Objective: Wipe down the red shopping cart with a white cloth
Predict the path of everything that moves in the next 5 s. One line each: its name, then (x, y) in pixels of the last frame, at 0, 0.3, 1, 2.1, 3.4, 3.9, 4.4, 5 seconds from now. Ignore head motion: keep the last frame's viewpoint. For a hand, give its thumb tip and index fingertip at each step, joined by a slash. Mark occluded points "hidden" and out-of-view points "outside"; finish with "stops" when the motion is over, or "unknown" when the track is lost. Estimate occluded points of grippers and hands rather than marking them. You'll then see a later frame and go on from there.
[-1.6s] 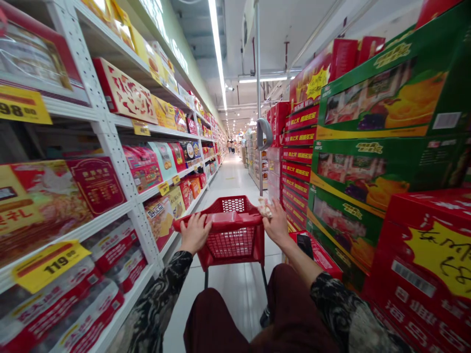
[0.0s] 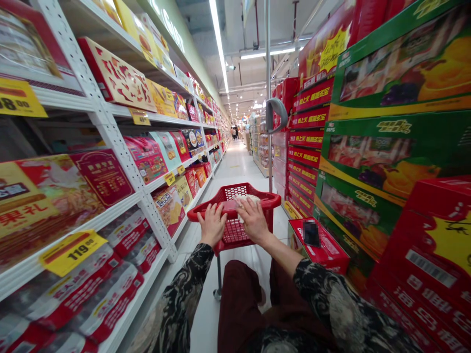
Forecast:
white cloth: (244, 201) (262, 202) (249, 200) (223, 204) (224, 203) (237, 206) (239, 205) (219, 205)
left hand: (224, 213)/(223, 204) (224, 216)/(222, 205) (235, 215)/(236, 202) (223, 208)/(223, 199) (223, 208)/(225, 199) (233, 212)/(237, 202) (234, 210)/(239, 201) (216, 210)/(218, 205)
right hand: (247, 217)/(237, 208) (265, 212)/(255, 202) (252, 212)/(242, 196) (258, 215)/(250, 200) (260, 218)/(254, 202) (262, 218)/(255, 202) (262, 216)/(254, 201) (258, 208)/(259, 196)

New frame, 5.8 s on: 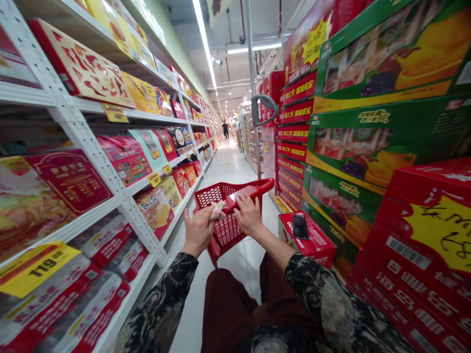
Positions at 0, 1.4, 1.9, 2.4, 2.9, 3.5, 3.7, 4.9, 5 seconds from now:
small red shopping cart: (227, 221) (226, 214) (223, 219) (218, 215) (214, 221) (206, 222) (206, 222) stops
white cloth: (217, 211) (239, 209) (226, 209) (239, 209) (238, 206) (236, 207) (235, 206) (242, 202) (249, 200)
left hand: (212, 217)/(216, 207) (230, 217)/(237, 207) (220, 214)/(226, 205) (231, 217)/(237, 206) (231, 216)/(236, 202) (231, 213)/(236, 201) (231, 212)/(235, 199) (239, 208)/(241, 197) (245, 206)/(247, 195)
right hand: (236, 208)/(233, 198) (253, 198)/(248, 192) (247, 198)/(245, 192) (258, 194)/(252, 187) (250, 206)/(245, 202) (254, 201)/(248, 194) (256, 200)/(251, 190) (261, 200)/(255, 185) (257, 201)/(251, 187)

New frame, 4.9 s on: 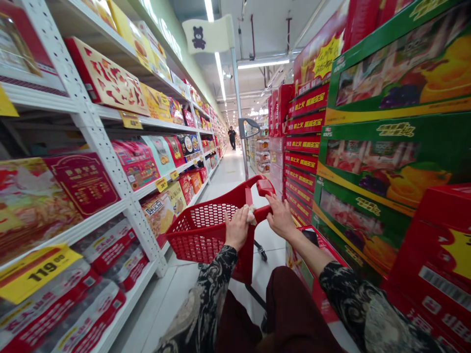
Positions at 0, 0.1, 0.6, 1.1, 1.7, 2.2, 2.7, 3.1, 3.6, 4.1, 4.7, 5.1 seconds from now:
small red shopping cart: (215, 231) (216, 233) (216, 234) (215, 234) (222, 225) (225, 222) (225, 221) (225, 221) (226, 221) (223, 223) stops
white cloth: (250, 214) (258, 213) (243, 217) (231, 223) (229, 223) (215, 227) (205, 230) (218, 228) (188, 236) (244, 235) (249, 221) (247, 203)
left hand: (247, 221)/(250, 209) (253, 218)/(256, 207) (238, 223)/(242, 212) (228, 226)/(233, 217) (228, 228)/(230, 218) (214, 232)/(217, 222) (200, 237)/(203, 227) (212, 233)/(215, 223) (187, 239)/(187, 229) (247, 226)/(253, 224) (217, 243)/(218, 223) (211, 240)/(210, 223)
right hand: (271, 214)/(265, 197) (267, 214)/(261, 199) (265, 217)/(258, 204) (265, 219)/(259, 209) (266, 212)/(262, 203) (258, 219)/(251, 208) (261, 216)/(253, 206) (260, 215)/(254, 206) (262, 215)/(255, 206) (246, 244)/(239, 223) (253, 236)/(246, 232) (250, 218)/(242, 212)

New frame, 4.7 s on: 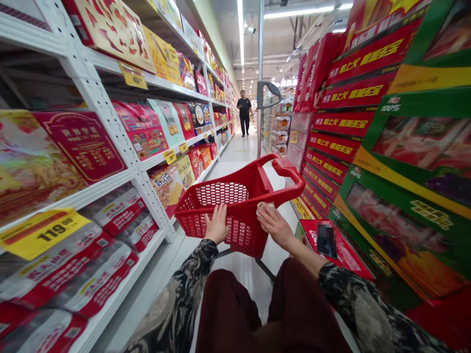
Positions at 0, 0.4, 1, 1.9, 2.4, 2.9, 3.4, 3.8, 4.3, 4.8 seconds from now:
small red shopping cart: (233, 208) (231, 208) (234, 207) (241, 207) (241, 205) (243, 207) (241, 206) (242, 204) (237, 205) (234, 209)
white cloth: (262, 209) (264, 189) (250, 223) (227, 208) (210, 218) (205, 237) (207, 238) (214, 217) (242, 211) (262, 212)
left hand: (224, 228)/(227, 206) (217, 223)/(218, 205) (215, 229)/(217, 209) (200, 228)/(204, 211) (183, 227)/(191, 213) (181, 229)/(191, 214) (182, 228)/(191, 215) (194, 226)/(201, 213) (218, 224)/(225, 208) (236, 222)/(246, 204)
right hand: (265, 226)/(257, 220) (266, 208)/(256, 200) (252, 233)/(245, 229) (227, 225)/(219, 220) (213, 234)/(205, 230) (207, 247)/(199, 245) (210, 247)/(201, 242) (217, 231)/(209, 225) (243, 228)/(236, 221) (266, 225)/(258, 219)

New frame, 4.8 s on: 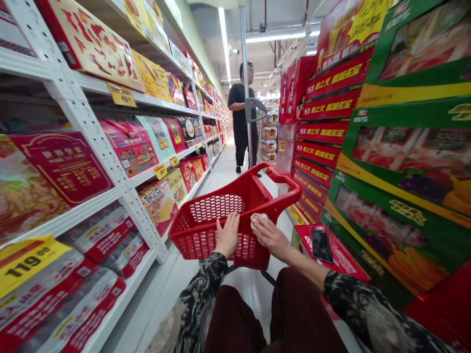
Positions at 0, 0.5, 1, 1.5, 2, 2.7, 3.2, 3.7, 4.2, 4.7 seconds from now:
white cloth: (256, 221) (260, 228) (275, 196) (291, 188) (288, 189) (273, 192) (272, 195) (261, 195) (263, 190) (245, 206)
left hand: (231, 233)/(239, 214) (241, 231)/(248, 210) (246, 229)/(253, 208) (237, 231)/(240, 212) (239, 231)/(242, 212) (234, 232)/(238, 212) (220, 238)/(221, 220) (224, 234)/(224, 216) (223, 231)/(224, 214) (227, 233)/(227, 216)
right hand: (261, 234)/(252, 228) (266, 242)/(259, 238) (272, 207)/(264, 200) (287, 199)/(281, 190) (287, 200)/(279, 191) (271, 203)/(264, 197) (272, 204)/(265, 197) (257, 204)/(253, 201) (262, 197)/(257, 193) (247, 209)/(240, 202)

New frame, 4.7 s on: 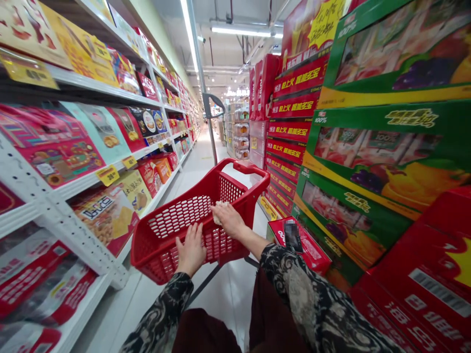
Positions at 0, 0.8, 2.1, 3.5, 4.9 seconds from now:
small red shopping cart: (200, 224) (204, 224) (214, 212) (211, 207) (212, 208)
white cloth: (218, 213) (221, 212) (214, 215) (230, 224) (221, 230)
left hand: (198, 245)/(199, 225) (199, 251)/(202, 230) (186, 265)/(188, 241) (207, 260)/(213, 239) (211, 255)/(216, 237)
right hand: (220, 216)/(212, 208) (221, 219)/(214, 214) (215, 221)/(207, 216) (232, 237)/(230, 222) (218, 243)/(212, 237)

